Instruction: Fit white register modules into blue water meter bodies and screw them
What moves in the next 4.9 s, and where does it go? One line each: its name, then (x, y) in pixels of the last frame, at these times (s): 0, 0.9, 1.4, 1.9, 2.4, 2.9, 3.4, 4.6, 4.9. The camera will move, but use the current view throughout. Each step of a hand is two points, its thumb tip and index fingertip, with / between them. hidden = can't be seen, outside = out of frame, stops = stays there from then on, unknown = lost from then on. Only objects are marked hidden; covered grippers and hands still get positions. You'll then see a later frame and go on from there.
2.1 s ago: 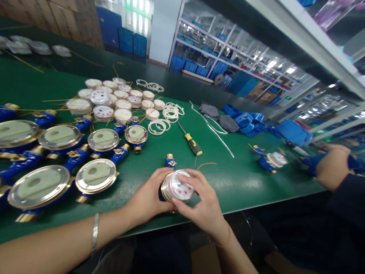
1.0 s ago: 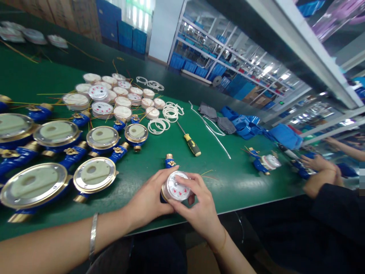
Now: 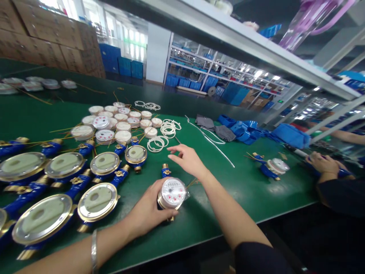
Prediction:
white register module: (173, 191) (172, 192) (172, 192) (172, 192) (172, 196) (171, 198) (170, 200) (165, 199) (165, 198)
white plastic ring: (157, 143) (165, 143) (174, 145) (187, 167) (171, 198) (169, 198) (168, 201) (163, 201) (162, 200)
left hand: (175, 210)/(171, 181) (177, 210)/(172, 180) (177, 210)/(170, 180) (177, 211)/(171, 181) (179, 223)/(171, 181) unknown
right hand: (170, 156)/(168, 151) (169, 149)/(172, 149) (175, 144)/(179, 146) (190, 163)/(180, 159) (185, 190)/(175, 178) (180, 194)/(174, 178) (182, 198)/(175, 184) (180, 182)/(170, 178) (199, 207)/(189, 194)

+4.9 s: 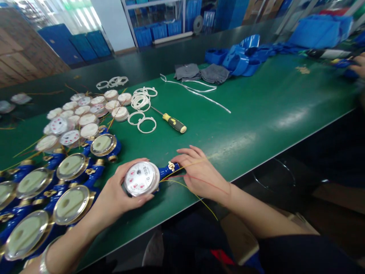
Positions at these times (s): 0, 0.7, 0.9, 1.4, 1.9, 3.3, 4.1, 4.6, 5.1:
white register module: (141, 178) (141, 176) (141, 176) (141, 175) (142, 179) (139, 183) (144, 180) (148, 180) (155, 189)
white plastic ring: (143, 180) (143, 177) (143, 177) (143, 177) (144, 180) (145, 182) (146, 181) (148, 182) (154, 191)
left hand: (151, 193)/(144, 161) (155, 188)/(140, 161) (155, 188)/(140, 161) (155, 188)/(139, 161) (150, 193)/(138, 164) (154, 189)/(139, 167) (152, 193)/(142, 167) (156, 194)/(141, 172) (155, 209)/(147, 184)
right hand: (186, 172)/(172, 164) (174, 204)/(177, 193) (173, 203)/(177, 193) (174, 201)/(177, 192) (175, 166)/(168, 159) (175, 163)/(167, 157) (154, 162)/(155, 143) (153, 161)/(154, 145) (159, 213)/(155, 170)

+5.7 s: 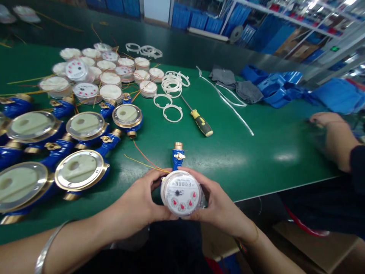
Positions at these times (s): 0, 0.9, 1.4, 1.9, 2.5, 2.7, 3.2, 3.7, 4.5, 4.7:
blue water meter body: (179, 184) (178, 187) (176, 182) (180, 192) (177, 178) (178, 179) (183, 181) (178, 177) stops
white register module: (182, 193) (182, 194) (182, 190) (188, 201) (183, 187) (184, 187) (189, 192) (184, 189) stops
white plastic ring: (180, 193) (180, 193) (180, 191) (186, 204) (181, 188) (182, 189) (187, 192) (183, 189) stops
yellow and black screwdriver: (197, 118) (197, 118) (197, 118) (197, 118) (197, 118) (197, 118) (196, 115) (217, 106) (258, 114) (257, 113)
left hand: (181, 216)/(176, 174) (164, 171)/(173, 168) (165, 171)/(168, 165) (174, 209)/(170, 182) (182, 211)/(177, 170) (180, 209)/(178, 171) (183, 207)/(184, 166) (181, 209)/(185, 168) (185, 213)/(186, 169) (187, 212)/(186, 168)
right hand: (182, 221)/(179, 170) (194, 172)/(182, 165) (194, 169)/(180, 163) (206, 136)/(203, 128) (183, 212)/(186, 170) (184, 213)/(186, 171) (197, 125)/(204, 110) (216, 110)/(225, 98) (265, 112)/(287, 75) (264, 114)/(291, 74)

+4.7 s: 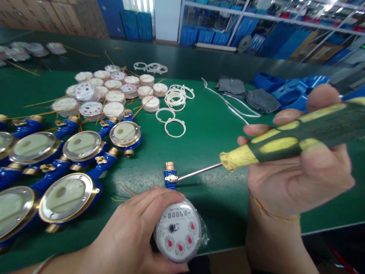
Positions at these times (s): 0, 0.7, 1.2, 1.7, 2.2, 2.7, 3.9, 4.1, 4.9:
blue water meter body: (173, 209) (173, 210) (172, 207) (170, 214) (265, 171) (331, 147) (316, 147) stops
white register module: (178, 230) (177, 230) (177, 226) (172, 235) (276, 166) (348, 140) (335, 140) stops
white plastic ring: (176, 230) (175, 231) (174, 231) (168, 247) (270, 168) hidden (329, 144) stops
yellow and black screwdriver: (274, 143) (228, 131) (179, 143) stops
blue water meter body: (125, 135) (125, 135) (125, 135) (125, 135) (125, 135) (125, 135) (163, 194) (167, 193) (175, 191)
left hand: (183, 263)/(182, 201) (182, 263)/(184, 202) (172, 251)/(180, 199) (134, 231)/(158, 209) (145, 238)/(162, 215) (148, 233)/(165, 214) outside/(170, 260) outside/(176, 253) (161, 225)/(175, 217)
right hand: (285, 142)/(326, 90) (242, 117)/(252, 123) (202, 135)/(213, 123) (154, 240)/(159, 214) (263, 167)/(269, 148) (313, 126)/(319, 118) (150, 220)/(147, 187) (156, 230)/(150, 193) (139, 95)/(146, 90)

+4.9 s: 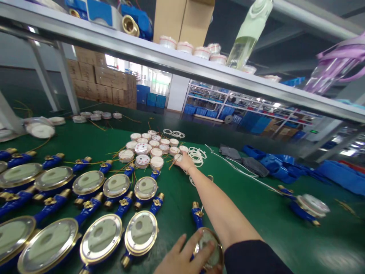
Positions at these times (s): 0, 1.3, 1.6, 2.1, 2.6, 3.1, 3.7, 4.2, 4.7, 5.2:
blue water meter body: (205, 244) (198, 244) (197, 243) (197, 244) (198, 244) (197, 245) (198, 246) (197, 246) (197, 248) (200, 246)
white register module: (179, 159) (215, 248) (212, 244) (210, 245) (209, 246) (208, 249) (202, 248) (203, 247) (203, 244) (205, 245)
white plastic ring: (195, 182) (195, 182) (195, 182) (195, 182) (195, 182) (195, 182) (195, 182) (195, 169) (208, 232) (202, 247)
left hand: outside/(217, 264) outside/(204, 228) outside/(205, 228) outside/(205, 225) (209, 273)/(207, 228) (212, 273)/(207, 230) outside/(205, 226) outside/(207, 228) outside/(202, 217) outside/(210, 219)
right hand: (174, 154)/(177, 151) (215, 273)/(212, 235) (208, 265)/(210, 233) (208, 268)/(208, 238) (206, 265)/(206, 235) (205, 267)/(207, 237) (213, 193)/(210, 186) (202, 179)/(202, 179) (231, 224)/(215, 212) (232, 236)/(218, 220)

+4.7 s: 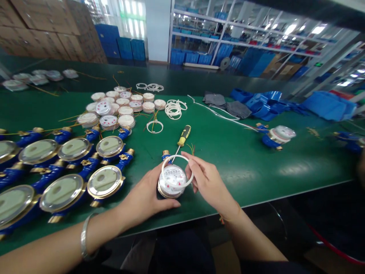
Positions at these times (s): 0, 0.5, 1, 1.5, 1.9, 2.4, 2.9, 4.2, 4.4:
blue water meter body: (169, 183) (172, 181) (174, 182) (176, 182) (172, 182) (172, 182) (175, 183) stops
white register module: (172, 180) (173, 180) (171, 181) (171, 181) (171, 181) (170, 183) (168, 183) stops
white plastic ring: (177, 170) (172, 181) (171, 183) (171, 183) (171, 183) (170, 184) stops
left hand: (178, 202)/(169, 161) (179, 199)/(173, 161) (179, 198)/(171, 157) (177, 199)/(176, 158) (175, 198)/(177, 163) (177, 198)/(175, 165) (178, 197)/(170, 167) (179, 193)/(165, 172) (180, 194)/(164, 171)
right hand: (189, 160)/(179, 154) (191, 169)/(183, 160) (196, 177)/(188, 172) (192, 176)/(185, 169) (175, 159)/(165, 156) (186, 163)/(175, 161) (203, 181)/(189, 169) stops

